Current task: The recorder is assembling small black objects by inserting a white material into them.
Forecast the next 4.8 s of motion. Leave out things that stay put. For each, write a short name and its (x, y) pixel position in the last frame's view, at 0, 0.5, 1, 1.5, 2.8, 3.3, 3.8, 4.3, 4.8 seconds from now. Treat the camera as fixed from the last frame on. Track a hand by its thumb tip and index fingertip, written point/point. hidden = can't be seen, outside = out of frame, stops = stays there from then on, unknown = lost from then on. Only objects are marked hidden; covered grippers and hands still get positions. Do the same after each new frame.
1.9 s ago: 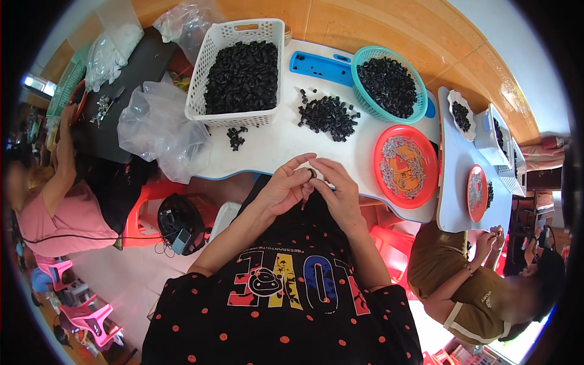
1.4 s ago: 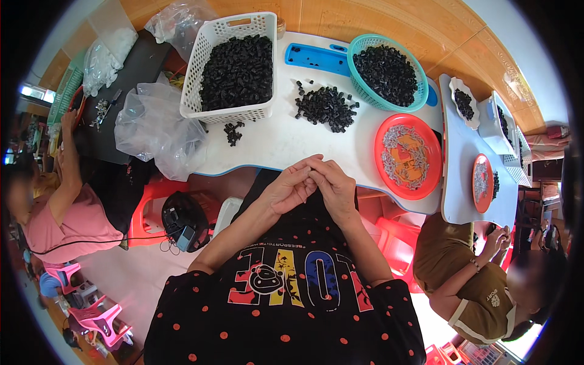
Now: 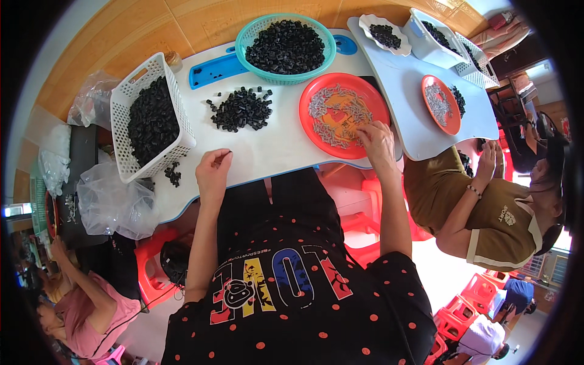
small black plastic shell: (225, 154) (233, 166) (238, 171) (250, 173) (238, 175) (243, 174) (243, 176) (240, 173) (236, 177)
small black plastic cap: hidden hidden hidden hidden hidden hidden (269, 120) (247, 168) (239, 177)
left hand: (227, 155)/(226, 150) (226, 167)/(230, 164) (230, 174)/(235, 168) (240, 176)/(246, 169) (230, 179)/(234, 172) (235, 179)/(239, 172) (235, 179)/(239, 172) (231, 175)/(237, 169) (230, 179)/(234, 169)
right hand: (361, 134)/(360, 130) (358, 139)/(357, 135) (356, 133)/(356, 130) (351, 131)/(352, 127) (276, 116)/(275, 112) (273, 121)/(272, 116) (274, 124)/(269, 116) (252, 170)/(245, 161) (244, 182)/(239, 173)

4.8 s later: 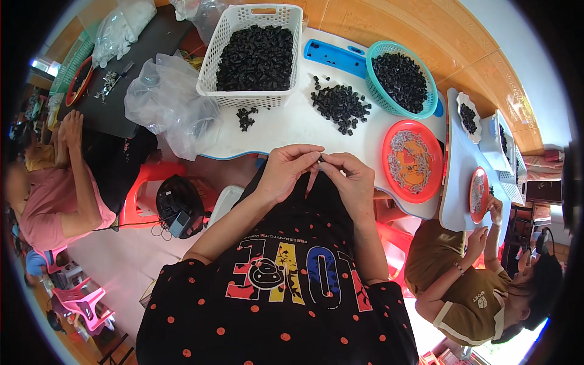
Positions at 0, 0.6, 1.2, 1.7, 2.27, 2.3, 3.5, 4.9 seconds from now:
small black plastic shell: hidden hidden (349, 133) (356, 147) (345, 164) (346, 166) (342, 162) (335, 165)
left hand: (314, 156)/(321, 150) (313, 161)/(322, 150) (266, 81)/(269, 64) (340, 155)/(347, 144) (339, 163)/(345, 158) (339, 163)/(344, 159) (332, 159)/(339, 157) (326, 162)/(333, 161)
right hand: (324, 166)/(325, 156) (318, 174)/(316, 157) (351, 138)/(356, 133) (356, 151)/(353, 145) (355, 168)/(352, 165) (360, 170)/(357, 166) (428, 178)/(424, 170) (424, 175)/(426, 173)

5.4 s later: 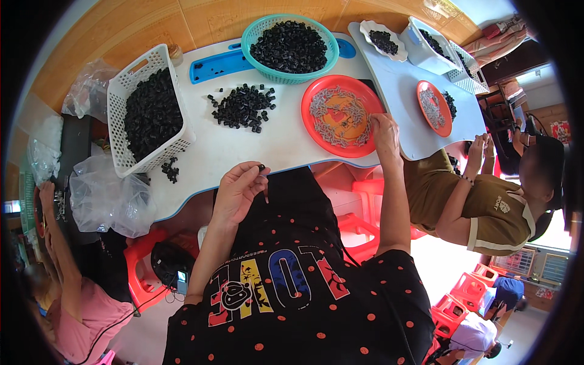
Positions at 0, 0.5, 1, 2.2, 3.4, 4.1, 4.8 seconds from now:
small black plastic shell: (262, 167) (260, 169) (258, 170) (263, 172) (253, 174) (243, 158) (243, 163)
small black plastic cap: hidden hidden hidden hidden hidden (252, 143) (245, 161)
left hand: (253, 170)/(258, 164) (252, 171)/(257, 167) (250, 173)/(256, 168) (253, 176)/(259, 169) (245, 176)/(251, 171) (232, 161)/(238, 155) (234, 165)/(237, 159)
right hand: (375, 119)/(373, 115) (377, 120)/(375, 117) (367, 122)/(367, 118) (272, 174)/(269, 163) (271, 123)/(269, 116) (256, 147)/(250, 138) (252, 163)/(248, 157)

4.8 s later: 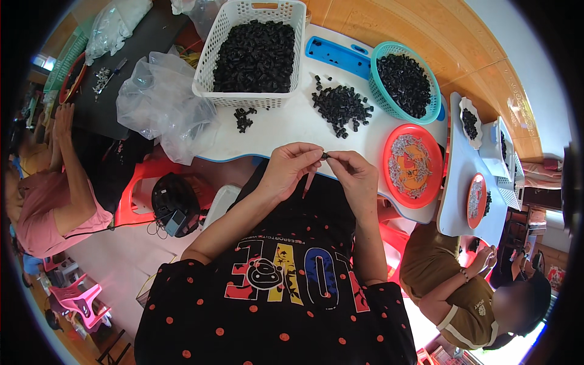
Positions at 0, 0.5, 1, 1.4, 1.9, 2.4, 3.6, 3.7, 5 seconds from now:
small black plastic shell: (323, 156) (322, 161) (322, 170) (314, 136) hidden hidden hidden hidden hidden
small black plastic shell: hidden hidden hidden hidden (344, 150) (352, 188) (340, 179) (340, 179) (334, 177)
left hand: (316, 153)/(319, 150) (316, 156)/(321, 153) (314, 165)/(322, 157) (304, 136)/(310, 123) (334, 161)/(342, 148) (346, 191)/(354, 183) (335, 183)/(340, 176) (335, 183)/(340, 176) (325, 174)/(332, 171)
right hand: (331, 161)/(331, 154) (326, 167)/(329, 153) (318, 175)/(317, 157) (346, 147)/(346, 138) (347, 156)/(342, 150) (380, 185)/(378, 178) (420, 181)/(419, 177) (419, 180)/(418, 176) (342, 181)/(340, 175)

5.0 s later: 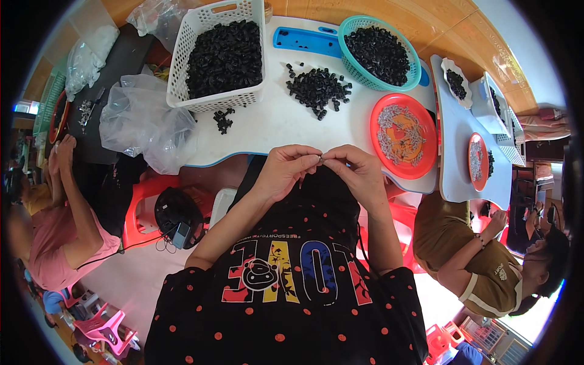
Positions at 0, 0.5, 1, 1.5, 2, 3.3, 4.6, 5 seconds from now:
small black plastic shell: (320, 160) (311, 160) (297, 152) (297, 152) (309, 140) hidden hidden hidden
left hand: (312, 159)/(318, 154) (303, 162)/(310, 157) (288, 151)/(297, 150) (289, 150)/(297, 147) (300, 142)/(304, 135) (300, 155)/(309, 144) (327, 160)/(332, 154) (323, 162)/(328, 155)
right hand: (328, 162)/(326, 156) (313, 165)/(311, 154) (331, 113)/(332, 108) (334, 113)/(333, 109) (318, 143)/(314, 136) (307, 160)/(303, 148) (408, 167)/(410, 166) (403, 161)/(404, 159)

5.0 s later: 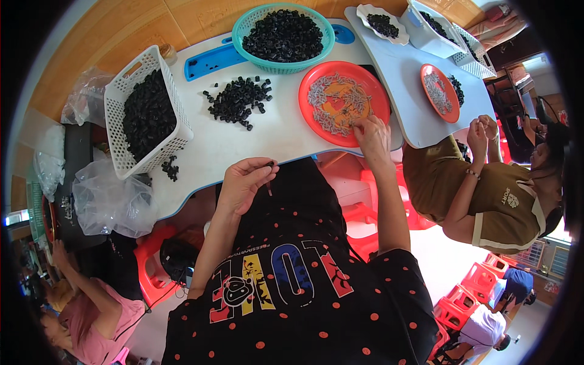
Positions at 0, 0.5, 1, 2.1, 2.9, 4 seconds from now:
small black plastic shell: (273, 164) (282, 183) (282, 201) (257, 176) (251, 161) (250, 135)
small white insert: hidden (306, 170) (284, 200) hidden hidden hidden
small black plastic cap: hidden hidden hidden hidden (261, 103) (254, 133)
left hand: (267, 169)/(270, 160) (273, 187)/(277, 176) (276, 207)/(281, 197) (250, 181)/(255, 172) (244, 166)/(249, 157) (242, 141)/(245, 132)
right hand: (356, 128)/(357, 125) (317, 171)/(314, 166) (291, 204)/(288, 193) (271, 106)/(270, 103) (262, 102)/(261, 99) (257, 136)/(253, 131)

